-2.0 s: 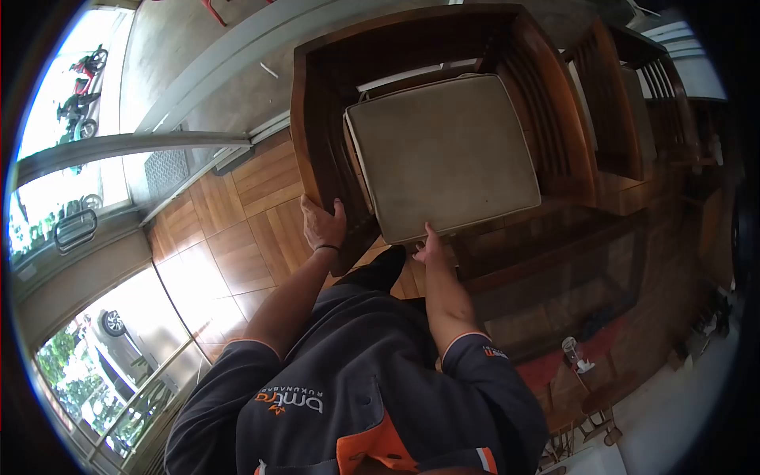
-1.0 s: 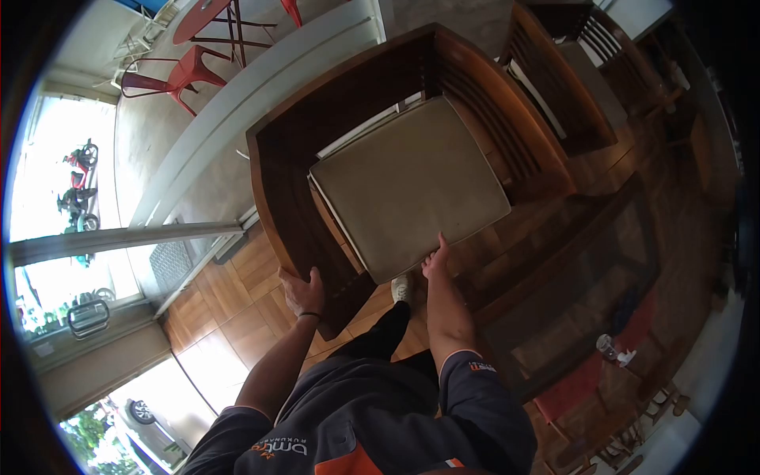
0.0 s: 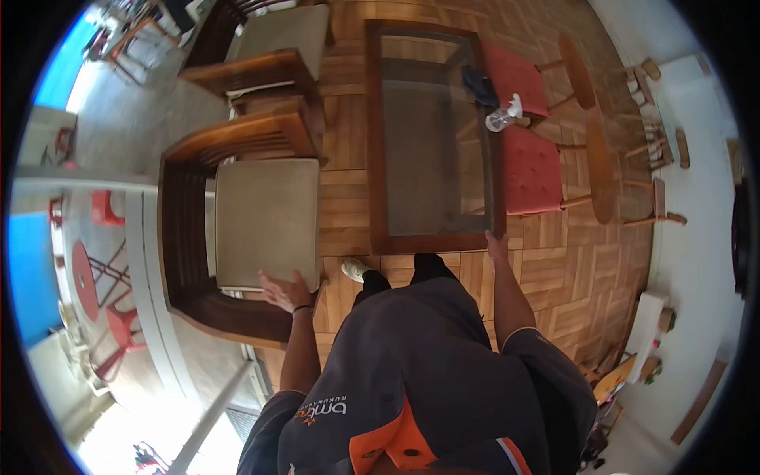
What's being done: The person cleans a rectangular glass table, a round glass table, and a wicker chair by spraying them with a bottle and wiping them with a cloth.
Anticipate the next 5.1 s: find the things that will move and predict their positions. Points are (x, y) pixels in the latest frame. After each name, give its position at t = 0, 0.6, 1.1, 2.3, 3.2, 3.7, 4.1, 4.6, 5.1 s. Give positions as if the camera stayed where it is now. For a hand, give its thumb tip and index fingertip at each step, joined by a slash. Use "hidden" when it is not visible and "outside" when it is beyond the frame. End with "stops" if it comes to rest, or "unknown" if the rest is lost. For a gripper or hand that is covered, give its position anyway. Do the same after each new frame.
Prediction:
clear spray bottle: (502, 116) (502, 116) (516, 127) (537, 202) (498, 295) (500, 250) (488, 179) (519, 180) (547, 199)
dark blue cloth: (479, 87) (479, 87) (479, 87) (427, 259) (376, 313) (380, 299) (381, 296) (378, 279) (415, 260)
left hand: (292, 273)/(260, 272) (457, 128)/(441, 102) (491, 102)/(481, 84) (414, 258)/(409, 257) (365, 323)/(366, 322) (370, 308)/(370, 307) (371, 307)/(371, 309) (370, 287)/(370, 291) (409, 266)/(410, 260)
right hand: (487, 231)/(497, 229) (513, 131)/(537, 124) (521, 121)/(531, 109) (541, 194)/(541, 179) (490, 277)/(494, 271) (495, 231)/(497, 222) (487, 146)/(488, 142) (520, 150)/(520, 145) (554, 183)/(560, 184)

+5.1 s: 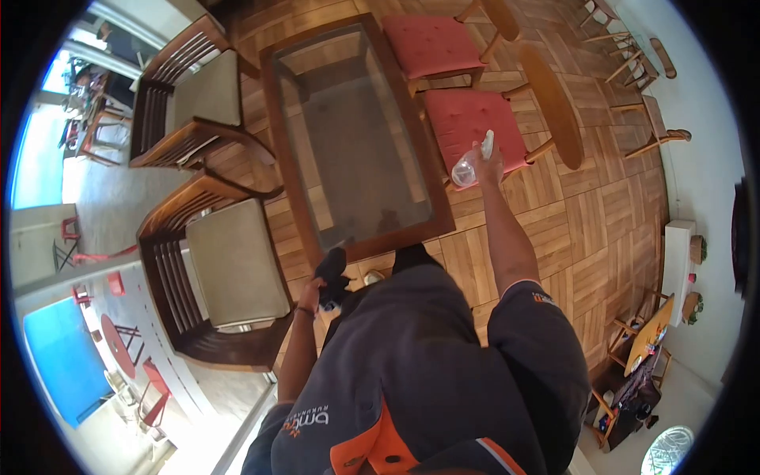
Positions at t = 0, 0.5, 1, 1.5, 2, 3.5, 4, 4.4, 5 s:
clear spray bottle: (469, 166) (491, 134) (489, 139) stops
dark blue cloth: (331, 275) (351, 248) (349, 232) (335, 182) (291, 257) (291, 142) (347, 222) (346, 209) (347, 134)
left hand: (323, 283)/(327, 276) (337, 263)/(338, 256) (337, 244)/(337, 237) (337, 194)/(317, 189) (274, 237)/(269, 233) (249, 181)/(249, 172) (323, 267)/(325, 266) (343, 221)/(321, 207) (351, 136)/(327, 128)
right hand: (473, 143)/(487, 142) (494, 124)/(507, 129) (483, 146)/(507, 151) (343, 228)/(349, 202) (304, 230)/(311, 230) (346, 140)/(369, 128) (388, 251)/(394, 246) (362, 223)/(381, 201) (354, 134)/(369, 115)

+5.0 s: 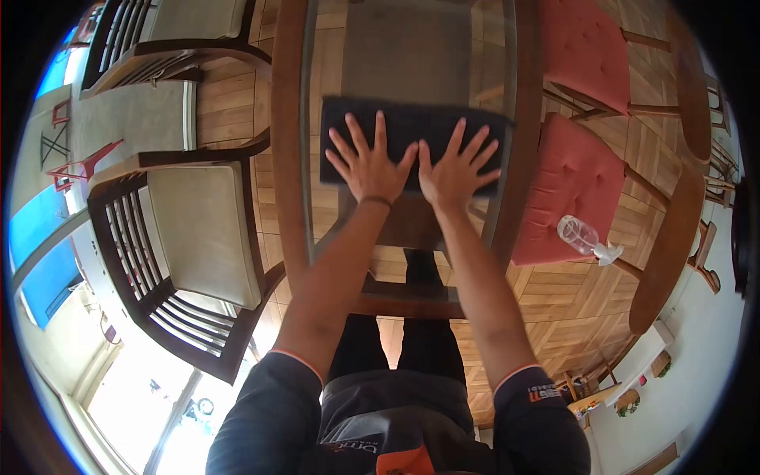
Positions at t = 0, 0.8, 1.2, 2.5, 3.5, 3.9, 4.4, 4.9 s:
dark blue cloth: (412, 145) (437, 191) (469, 64) outside outside (455, 15) (349, 25) (445, 58)
left hand: (416, 147)/(378, 114) (316, 120)/(278, 128) (286, 98)/(273, 107) (286, 96)/(277, 107) (287, 98)/(279, 109) (286, 97)/(276, 104) (277, 98)/(268, 99) (280, 96)/(269, 100)
right hand: (424, 145)/(465, 122) (407, 186)/(467, 173) (440, 34)/(488, 22) outside outside outside (350, 18)/outside (426, 43)/(454, 22)

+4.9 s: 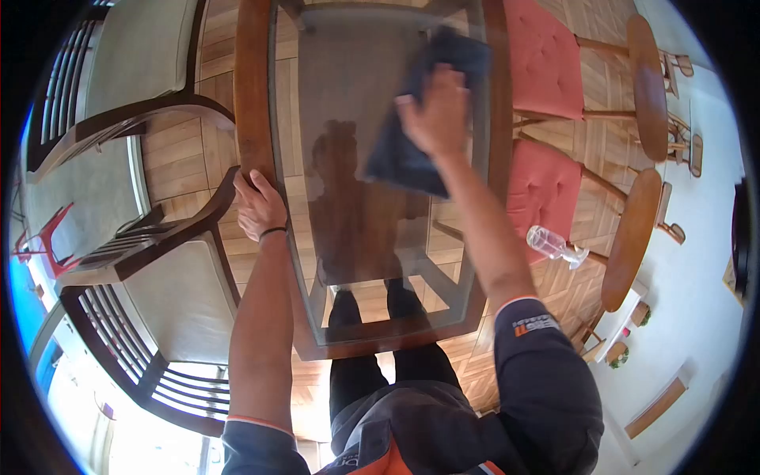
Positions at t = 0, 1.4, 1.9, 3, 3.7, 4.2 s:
dark blue cloth: (425, 113) (430, 248) (342, 294) (314, 327) (477, 375) (426, 425)
left hand: (253, 171)/(237, 171) (285, 315)/(285, 314) (275, 310)/(277, 299) (278, 327)/(284, 312) (280, 348)/(273, 334) (462, 414)/(465, 408)
right hand: (405, 97)/(433, 70) (421, 245)/(448, 222) (319, 311)/(327, 282) (310, 357)/(311, 342) (487, 382)/(486, 379) (428, 429)/(426, 428)

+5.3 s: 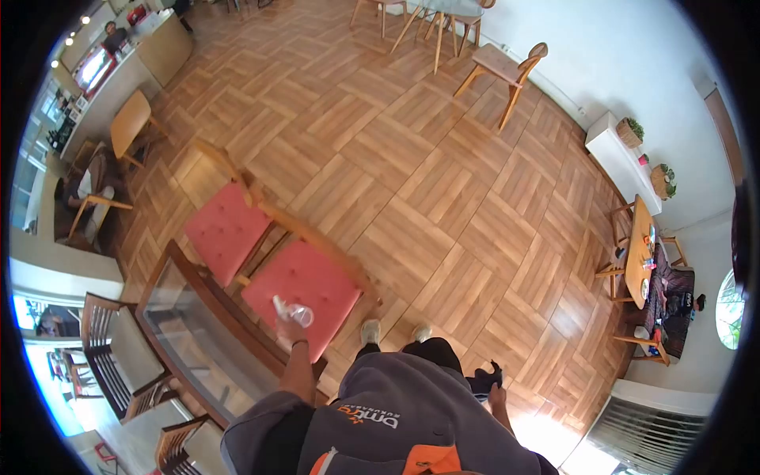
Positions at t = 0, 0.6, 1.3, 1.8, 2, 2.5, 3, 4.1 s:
clear spray bottle: (294, 313) (277, 183) (413, 25) (429, 9) outside outside outside outside
dark blue cloth: (484, 380) (534, 217) (541, 34) outside outside outside outside outside
left hand: (288, 312)/(281, 314) (285, 164)/(268, 179) outside outside outside outside outside outside
right hand: (493, 380)/(492, 388) (537, 209)/(535, 215) (559, 40)/(551, 30) (511, 0)/outside outside outside outside outside

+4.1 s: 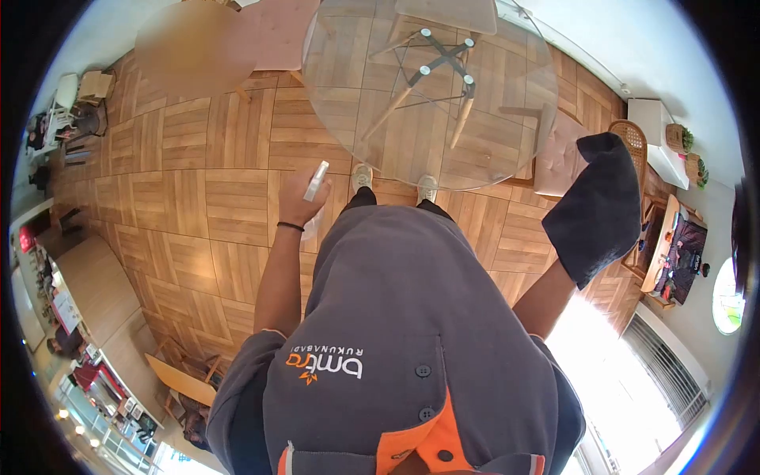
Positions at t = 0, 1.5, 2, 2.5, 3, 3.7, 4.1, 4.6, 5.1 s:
clear spray bottle: (313, 204) (368, 92) (377, 153) (435, 125) (485, 155) (458, 74) (440, 67) (442, 119) (445, 136)
left hand: (328, 181)/(320, 180) (395, 50)/(383, 46) (408, 129)/(400, 122) (463, 106)/(453, 99) (507, 152)/(502, 143) (488, 48)/(475, 40) (460, 34)/(448, 29) (478, 96)/(469, 91) (478, 115)/(470, 103)

